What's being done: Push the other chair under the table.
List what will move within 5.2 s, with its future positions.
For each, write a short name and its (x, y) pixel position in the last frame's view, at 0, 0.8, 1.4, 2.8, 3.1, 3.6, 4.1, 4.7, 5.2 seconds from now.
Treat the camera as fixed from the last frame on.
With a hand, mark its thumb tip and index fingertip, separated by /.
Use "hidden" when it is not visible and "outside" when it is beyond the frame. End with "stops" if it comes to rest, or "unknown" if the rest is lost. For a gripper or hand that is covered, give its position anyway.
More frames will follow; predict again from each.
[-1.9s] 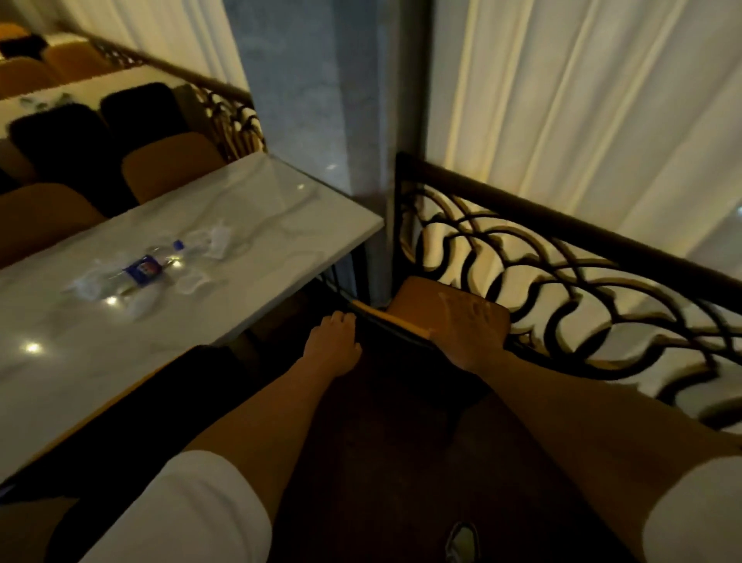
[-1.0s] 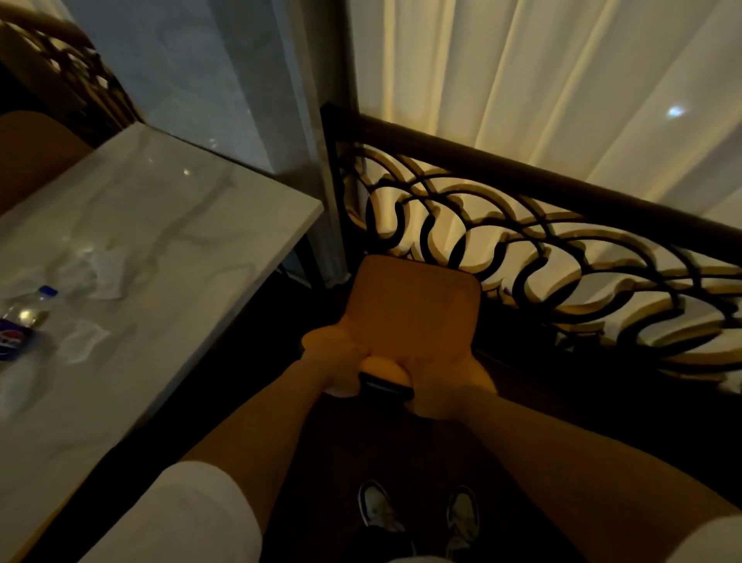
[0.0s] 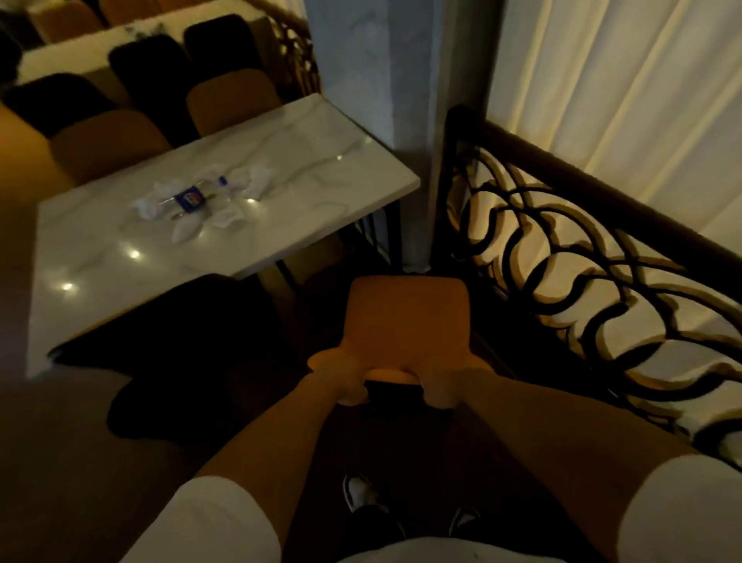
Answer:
orange chair with black back: (403, 339) (393, 338) (396, 325) (362, 262) (357, 251) (356, 231) (352, 221) (349, 216) (346, 212)
left hand: (365, 397)/(362, 386) (360, 392)/(358, 386) (386, 383)/(380, 364) (353, 303)/(353, 285) (344, 282)/(342, 264) (340, 255)/(337, 240) (333, 239)/(329, 226) (329, 235)/(325, 224) (324, 232)/(322, 220)
right hand: (421, 391)/(397, 372) (414, 383)/(401, 383) (453, 351)/(447, 333) (406, 278)/(397, 268) (395, 260)/(385, 250) (385, 234)/(376, 226) (377, 220)/(367, 213) (373, 213)/(361, 206) (370, 210)/(360, 204)

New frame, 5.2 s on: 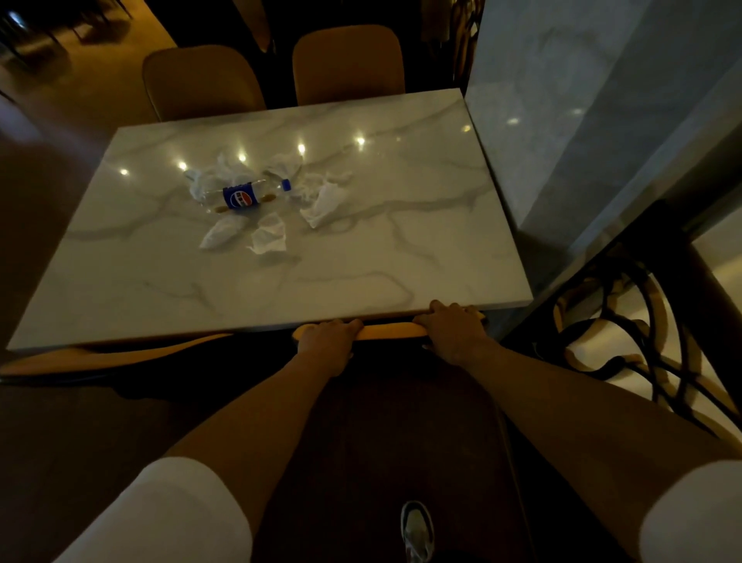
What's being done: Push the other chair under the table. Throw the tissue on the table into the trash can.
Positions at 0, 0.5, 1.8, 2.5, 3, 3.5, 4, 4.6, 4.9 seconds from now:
orange chair with black back: (391, 334) (390, 335) hidden hidden hidden hidden (361, 322) stops
left hand: (349, 349)/(357, 325) (350, 354)/(355, 328) outside outside outside outside (29, 138)/(51, 140) (104, 164)/(117, 168) (145, 162)/(151, 168)
right hand: (425, 346)/(417, 325) (426, 352)/(420, 322) outside/(17, 330) outside outside outside/(9, 183) (50, 171)/(72, 180) (97, 202)/(111, 214) (149, 198)/(156, 206)

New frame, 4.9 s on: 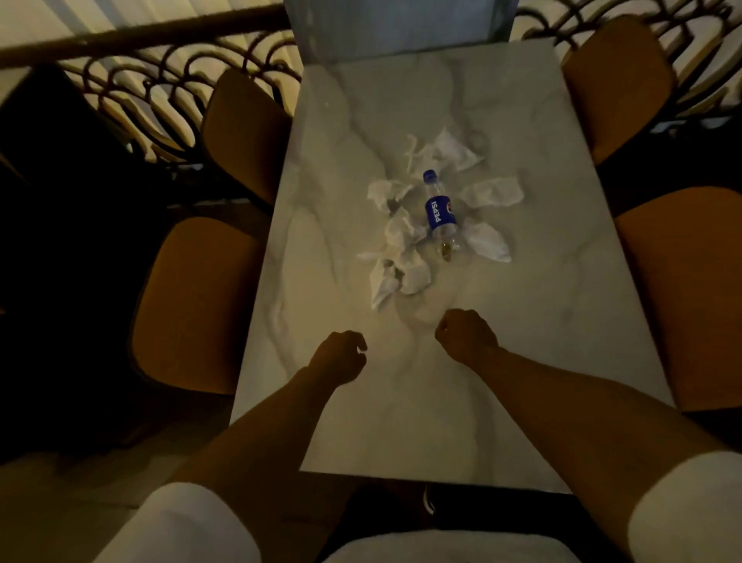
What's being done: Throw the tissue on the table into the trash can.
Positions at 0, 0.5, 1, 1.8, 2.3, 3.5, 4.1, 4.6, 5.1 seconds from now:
bunch of crumpled white tissues: (395, 253) (393, 250) (380, 297) (413, 252) (388, 192) (411, 166) (415, 166) (403, 188) (392, 220)
bunch of crumpled white tissues: (487, 226) (487, 226) (419, 305) (480, 251) (484, 209) (445, 169) (457, 179) (452, 189) (474, 234)
left hand: (361, 352)/(364, 350) (374, 304)/(387, 281) (370, 304)/(372, 302) (421, 256)/(415, 244) (402, 219)/(392, 187) (411, 186)/(417, 180) (414, 179)/(412, 148) (397, 186)/(397, 186) (387, 221)/(383, 223)
right hand: (438, 327)/(443, 327) (409, 284)/(403, 256) (413, 297)/(417, 295) (483, 255)/(486, 250) (482, 212)/(496, 188) (454, 175)/(455, 170) (454, 177)/(467, 156) (454, 192)/(462, 191) (474, 234)/(483, 231)

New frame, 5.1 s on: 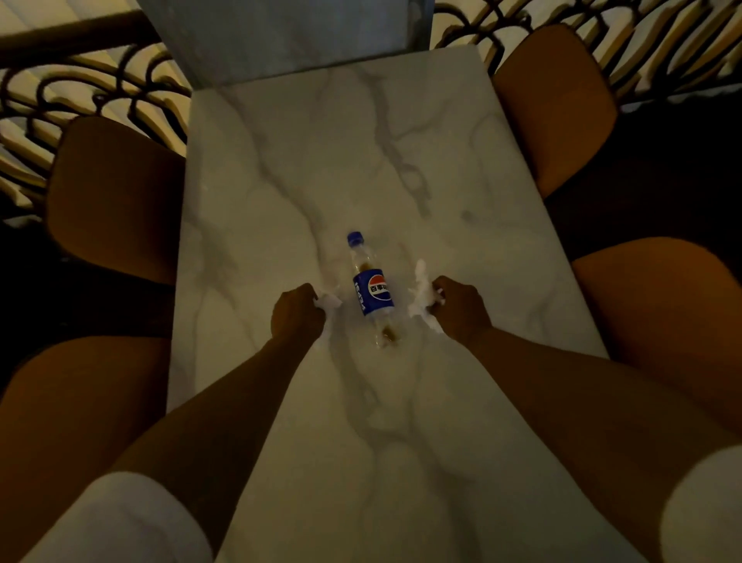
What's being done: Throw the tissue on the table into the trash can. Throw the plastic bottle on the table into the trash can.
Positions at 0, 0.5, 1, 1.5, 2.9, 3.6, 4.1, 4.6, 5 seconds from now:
bunch of crumpled white tissues: (326, 303) (342, 362) (411, 491) outside (532, 553) (527, 529) hidden hidden hidden
bunch of crumpled white tissues: (424, 297) (420, 345) (501, 519) outside (560, 562) (541, 525) hidden hidden hidden
left hand: (319, 304)/(315, 307) (343, 371)/(338, 365) (416, 489)/(408, 490) outside (530, 534)/(515, 527) (525, 530)/(515, 519) unknown
right hand: (425, 308)/(435, 300) (419, 365)/(435, 358) (482, 542)/(504, 552) outside outside (550, 557)/(551, 549) outside outside outside

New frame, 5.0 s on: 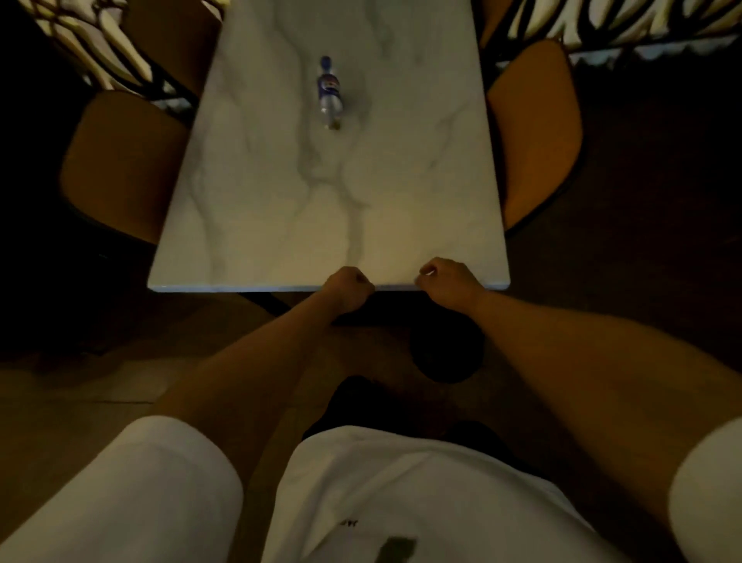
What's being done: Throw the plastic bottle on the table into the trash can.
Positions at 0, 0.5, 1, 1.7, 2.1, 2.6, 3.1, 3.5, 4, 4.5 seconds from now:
plastic Pepsi bottle: (329, 91) (329, 91) (329, 91) (335, 124) (401, 145) (519, 283) (477, 347) (462, 345) hidden hidden
left hand: (371, 286)/(366, 290) (301, 178)/(296, 177) (305, 142)/(303, 127) (318, 166)/(323, 148) (382, 198)/(392, 172) (453, 283)/(471, 259) (471, 283)/(490, 273) (473, 278)/(492, 271) unknown
right hand: (415, 278)/(421, 274) (352, 165)/(361, 168) (326, 86)/(348, 82) (328, 137)/(355, 112) (392, 143)/(420, 146) (496, 280)/(541, 273) (464, 346)/(492, 342) (452, 344)/(474, 349) unknown

